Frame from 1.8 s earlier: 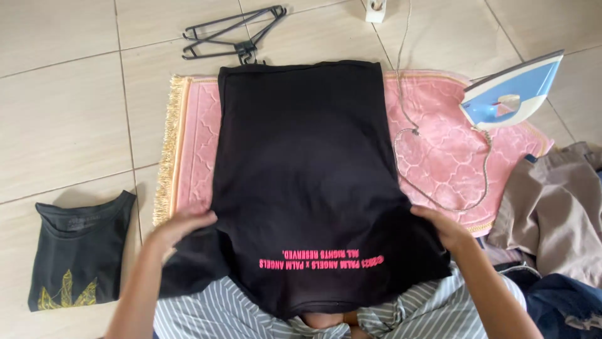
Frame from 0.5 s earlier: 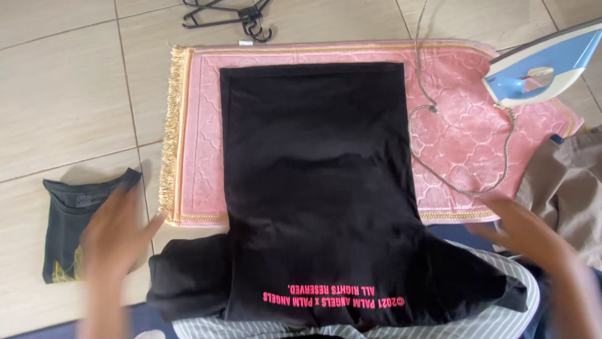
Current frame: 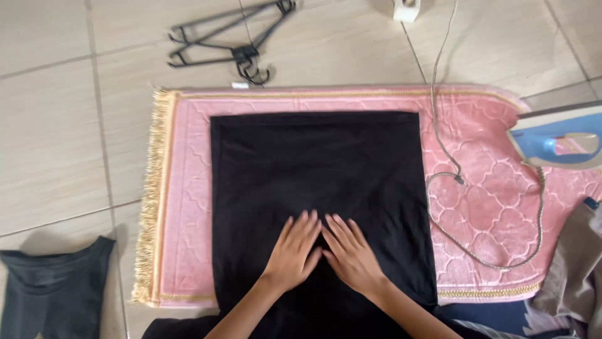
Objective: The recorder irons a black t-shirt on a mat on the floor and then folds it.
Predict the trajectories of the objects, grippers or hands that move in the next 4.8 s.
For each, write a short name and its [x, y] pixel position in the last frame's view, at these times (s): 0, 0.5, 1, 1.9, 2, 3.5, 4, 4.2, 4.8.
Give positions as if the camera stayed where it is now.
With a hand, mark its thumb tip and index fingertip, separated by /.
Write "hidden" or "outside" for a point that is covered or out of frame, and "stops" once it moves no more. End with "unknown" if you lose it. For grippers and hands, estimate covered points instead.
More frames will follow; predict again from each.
black t-shirt with pink print: [323, 259] [321, 251] [331, 235] [327, 250] [325, 255] [317, 250] [313, 244] [316, 252] [316, 252]
blue and white clothes iron: [562, 139] [562, 139] [562, 139] [562, 139] [562, 139] [562, 139] [562, 139] [562, 139] [428, 194]
left hand: [318, 250]/[315, 221] [316, 205]/[305, 174] [255, 129]/[240, 111] [235, 204]/[217, 182] [225, 208]/[205, 189] [309, 169]/[285, 142] [265, 134]/[242, 114] [347, 229]/[330, 190] [332, 249]/[316, 211]
right hand: [328, 244]/[330, 218] [324, 196]/[330, 168] [327, 144]/[338, 120] [364, 205]/[375, 177] [374, 205]/[384, 178] [370, 134]/[391, 114] [469, 186]/[475, 168] [583, 158]/[590, 148] unknown

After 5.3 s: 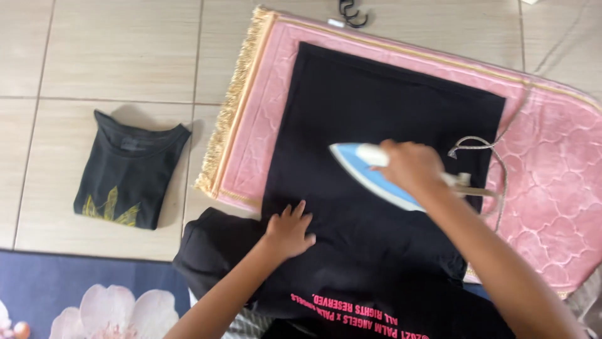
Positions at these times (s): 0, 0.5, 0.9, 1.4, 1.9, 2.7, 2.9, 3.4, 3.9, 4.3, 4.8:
black t-shirt with pink print: [372, 207] [377, 200] [372, 198] [371, 194] [362, 189] [370, 187] stops
blue and white clothes iron: [388, 176] [348, 175] [331, 147] [333, 151] [368, 159] [420, 145] [441, 125] [461, 109] [475, 152] [514, 141] [536, 140]
left hand: [312, 230]/[304, 212] [274, 197]/[265, 196] [272, 199]/[265, 197] [269, 201]/[262, 197] [305, 154]/[290, 128] [329, 158]/[317, 130] [331, 159]/[319, 131] [333, 160]/[321, 131] [335, 162]/[323, 133] stops
right hand: [370, 169]/[388, 150] [326, 178]/[340, 157] [309, 143]/[327, 126] [313, 147]/[329, 128] [349, 154]/[368, 135] [403, 134]/[428, 126] [424, 104]/[452, 107] [447, 79]/[472, 85] [461, 130]/[488, 133] [508, 115]/[532, 125] [529, 112]/[557, 127]

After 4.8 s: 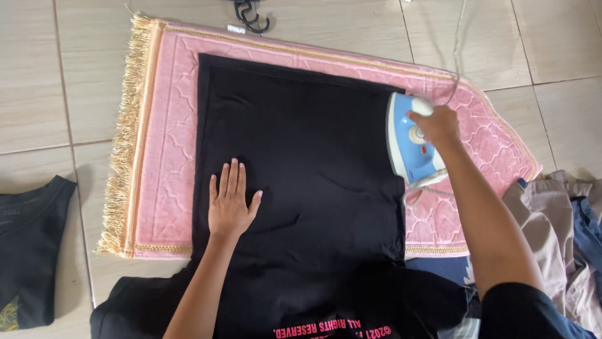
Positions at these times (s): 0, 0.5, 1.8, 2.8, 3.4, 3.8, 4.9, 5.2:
blue and white clothes iron: [416, 139] [386, 193] [383, 237] [381, 202] [395, 215] [394, 230] [315, 214] [302, 199]
left hand: [260, 191]/[240, 164] [259, 192]/[238, 165] [255, 193]/[235, 164] [253, 193]/[233, 164] [253, 192]/[233, 163] [253, 191]/[232, 162] [194, 246]/[182, 239] [193, 244]/[179, 237]
right hand: [406, 117]/[425, 127] [375, 192]/[392, 173] [372, 255]/[373, 231] [370, 204]/[380, 184] [386, 231]/[389, 210] [388, 252]/[388, 228] [298, 230]/[302, 203] [283, 207]/[290, 183]

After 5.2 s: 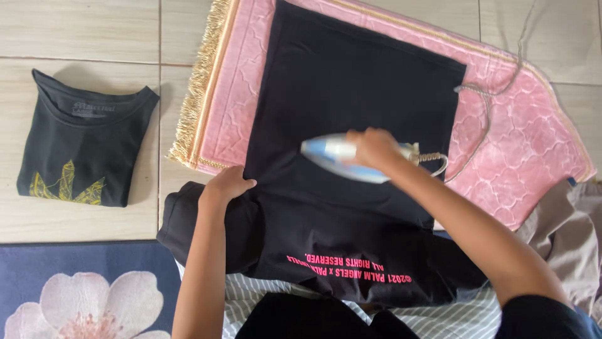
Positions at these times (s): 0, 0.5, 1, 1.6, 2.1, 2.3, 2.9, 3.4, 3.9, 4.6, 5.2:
black t-shirt with pink print: [346, 174] [348, 157] [349, 153] [346, 150] [344, 150] [345, 151] [342, 157] [345, 157] [343, 158] [342, 157] [337, 156]
blue and white clothes iron: [357, 157] [335, 101] [325, 82] [304, 48] [295, 87] [303, 74] [295, 139] [329, 95] [328, 49] [310, 33] [351, 71]
left hand: [253, 183]/[240, 176] [258, 178]/[249, 167] [260, 176]/[251, 167] [260, 174]/[252, 168] [259, 172]/[250, 168] [255, 164]/[250, 170] [253, 174]/[246, 169] [247, 178]/[246, 175] [245, 179]/[246, 176] [244, 179]/[244, 177] [279, 116]/[263, 92]
right hand: [340, 160]/[348, 141] [316, 95]/[333, 78] [309, 70]/[325, 55] [286, 37]/[304, 25] [281, 82]/[297, 67] [285, 69]/[303, 55] [282, 144]/[290, 123] [310, 84]/[332, 77] [309, 33]/[329, 26] [289, 14]/[308, 4] [335, 49]/[357, 50]

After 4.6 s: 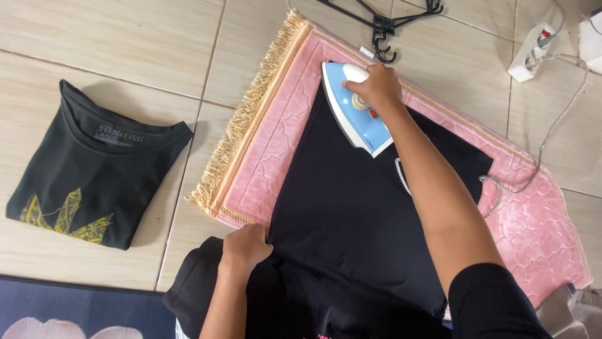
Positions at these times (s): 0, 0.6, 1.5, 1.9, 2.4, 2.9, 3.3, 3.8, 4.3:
blue and white clothes iron: [359, 108] [397, 153] [452, 279] [464, 278] [463, 237] [500, 219] [568, 240] outside [600, 231]
left hand: [263, 244]/[262, 239] [314, 185]/[302, 158] [351, 223]/[349, 190] [351, 231]/[353, 200] [352, 235]/[354, 203] [351, 229]/[352, 197] [345, 227]/[346, 196] [348, 226]/[350, 196] [349, 231]/[353, 201]
right hand: [344, 87]/[362, 81] [381, 128]/[400, 131] [403, 257]/[416, 244] [414, 254]/[428, 241] [410, 213]/[423, 205] [461, 192]/[478, 188] [541, 236]/[559, 224] [561, 236]/[582, 237] [549, 238]/[576, 249]

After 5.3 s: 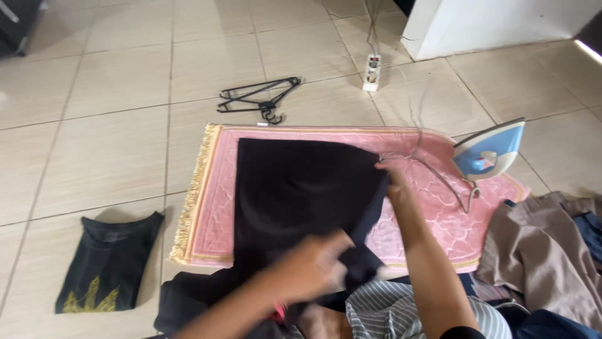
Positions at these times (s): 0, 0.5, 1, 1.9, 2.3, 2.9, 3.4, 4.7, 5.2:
black t-shirt with pink print: [296, 226] [299, 109] [303, 28] [300, 145] [304, 183] [297, 170] [307, 169] [302, 168] [302, 171]
left hand: [343, 270]/[350, 251] [192, 55]/[204, 38] unknown
right hand: [379, 162]/[374, 160] [435, 45]/[434, 46] [461, 14]/[455, 11] [400, 178]/[407, 174] [403, 238]/[419, 232] [415, 189]/[446, 181] [408, 198]/[424, 194] [403, 191]/[410, 187] [426, 210]/[434, 184]

